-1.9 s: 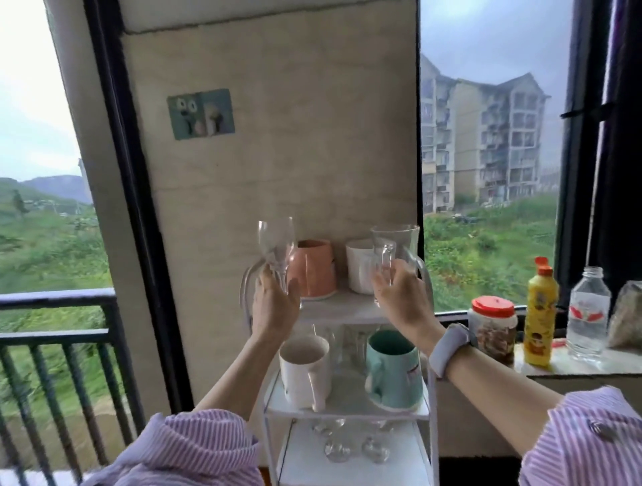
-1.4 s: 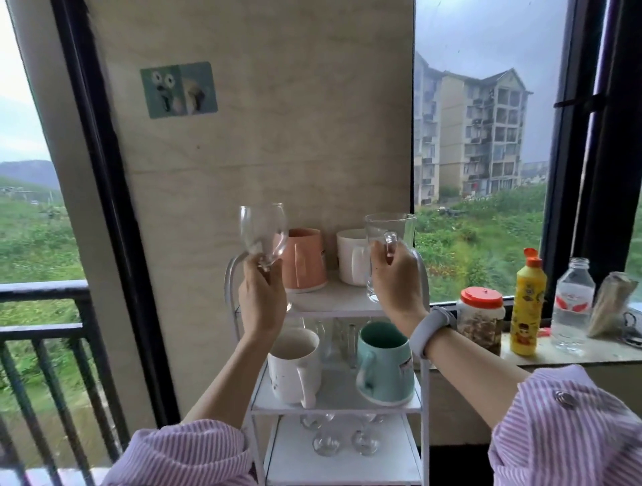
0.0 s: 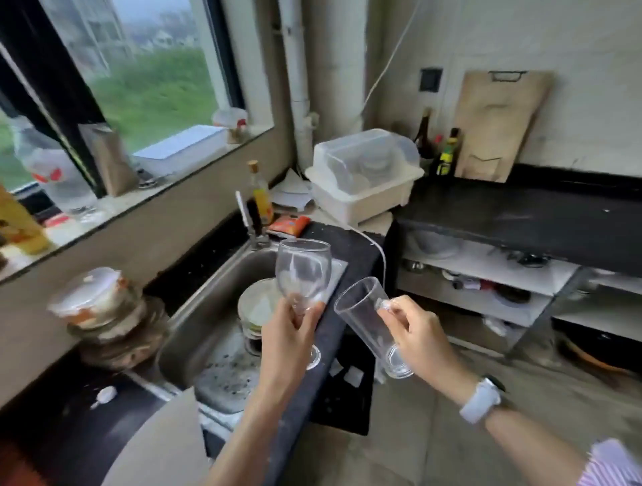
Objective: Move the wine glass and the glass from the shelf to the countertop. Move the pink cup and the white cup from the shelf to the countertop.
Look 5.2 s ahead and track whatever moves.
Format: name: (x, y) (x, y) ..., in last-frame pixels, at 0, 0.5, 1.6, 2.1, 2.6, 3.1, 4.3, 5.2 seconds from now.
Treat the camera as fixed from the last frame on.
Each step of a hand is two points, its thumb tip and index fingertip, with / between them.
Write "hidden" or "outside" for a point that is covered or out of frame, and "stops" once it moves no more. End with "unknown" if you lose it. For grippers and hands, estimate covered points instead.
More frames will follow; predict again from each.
clear wine glass: (303, 278) (528, 214) (590, 152) (580, 161) (578, 166) stops
plain flared glass mug: (371, 326) (579, 287) (630, 191) (618, 178) (605, 178) stops
left hand: (314, 303)/(307, 312) (528, 238)/(518, 245) (593, 164)/(588, 167) (583, 170)/(581, 171) (580, 175)/(578, 174) (576, 179)/(565, 175) (414, 302)/(385, 302) unknown
right hand: (376, 309)/(381, 320) (597, 267)/(601, 277) outside (627, 174)/(628, 179) (608, 175)/(610, 180) (611, 177)/(617, 176) (422, 249)/(404, 251) outside

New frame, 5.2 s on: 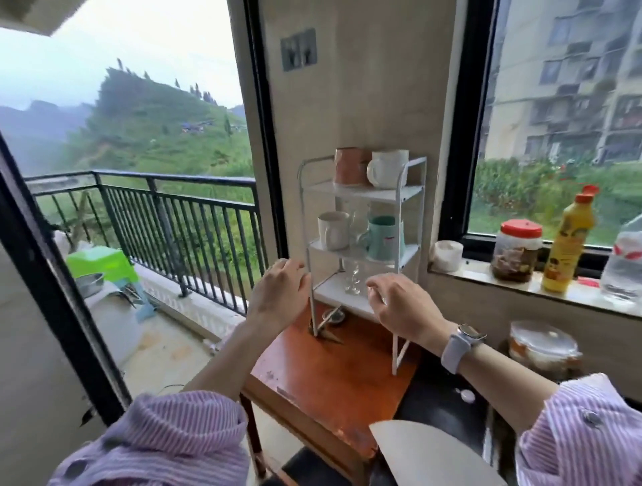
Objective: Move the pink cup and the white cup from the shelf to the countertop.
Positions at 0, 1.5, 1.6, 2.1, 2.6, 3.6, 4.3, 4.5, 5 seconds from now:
pink ceramic mug: (351, 166) (340, 160) (333, 159) (297, 179) (436, 320) hidden hidden hidden hidden
white mug with dark print: (388, 168) (377, 165) (375, 164) (349, 185) (529, 384) hidden hidden hidden hidden
left hand: (305, 275)/(302, 272) (345, 157)/(346, 169) (339, 160)/(338, 173) (303, 196)/(303, 204) (428, 337)/(435, 339) unknown
right hand: (374, 290)/(371, 291) (376, 165)/(374, 168) (374, 166)/(371, 170) (349, 197)/(343, 215) (515, 410)/(500, 470) unknown

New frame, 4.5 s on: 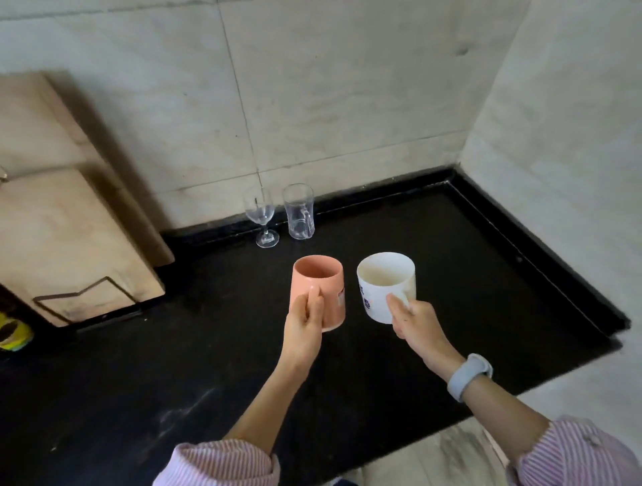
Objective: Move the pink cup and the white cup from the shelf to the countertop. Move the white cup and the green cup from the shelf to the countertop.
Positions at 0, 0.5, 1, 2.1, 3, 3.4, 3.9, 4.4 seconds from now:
pink ceramic mug: (318, 290) (339, 213) (339, 202) hidden hidden hidden hidden hidden
white mug with dark print: (386, 286) (379, 209) (372, 195) hidden hidden hidden hidden hidden
left hand: (316, 292)/(323, 312) (341, 217)/(347, 233) (348, 214)/(352, 221) outside unknown
right hand: (388, 299)/(395, 324) (386, 218)/(396, 229) (378, 208)/(378, 221) (91, 483)/(70, 462) unknown

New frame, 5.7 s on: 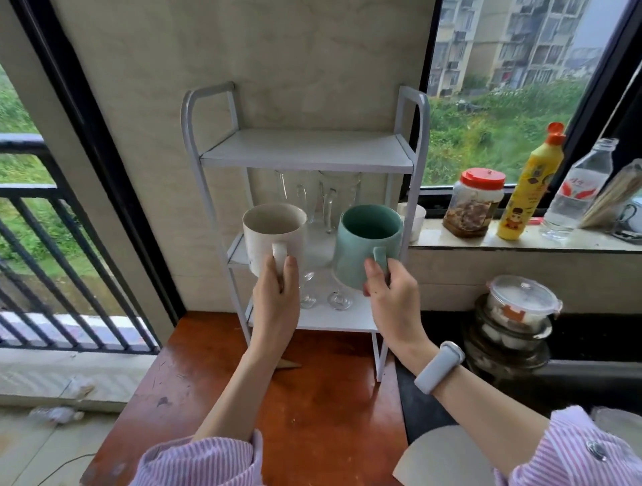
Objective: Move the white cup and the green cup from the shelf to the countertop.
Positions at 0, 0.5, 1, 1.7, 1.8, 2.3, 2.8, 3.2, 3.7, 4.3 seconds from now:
cream white mug: (275, 238) (371, 317) outside hidden hidden hidden hidden hidden hidden hidden
green ceramic mug: (367, 246) (458, 357) outside hidden hidden hidden hidden hidden hidden hidden
left hand: (289, 257)/(294, 273) (383, 350)/(382, 374) outside unknown
right hand: (368, 257)/(364, 273) (483, 385)/(481, 410) outside unknown

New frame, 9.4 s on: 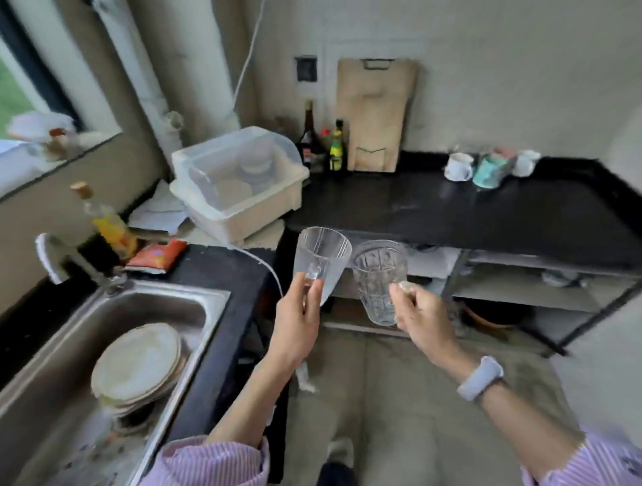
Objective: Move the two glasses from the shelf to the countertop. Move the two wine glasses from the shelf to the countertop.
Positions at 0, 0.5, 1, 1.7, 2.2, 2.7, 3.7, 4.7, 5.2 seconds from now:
vertically ribbed glass mug: (320, 263) (436, 166) (505, 161) (526, 160) (521, 162) (518, 165) hidden hidden hidden
grid-patterned glass mug: (380, 281) (476, 190) (536, 173) (549, 174) (549, 170) (548, 170) hidden hidden hidden
left hand: (318, 278)/(317, 293) (436, 177)/(434, 183) (503, 164)/(496, 174) (527, 166)/(529, 170) (525, 172)/(529, 175) (523, 180)/(520, 177) (340, 217)/(325, 215) unknown
right hand: (390, 284)/(409, 312) (481, 192)/(483, 205) (538, 177)/(539, 183) (548, 178)/(544, 188) (546, 177)/(540, 183) (540, 182)/(541, 182) (366, 201)/(351, 203) unknown

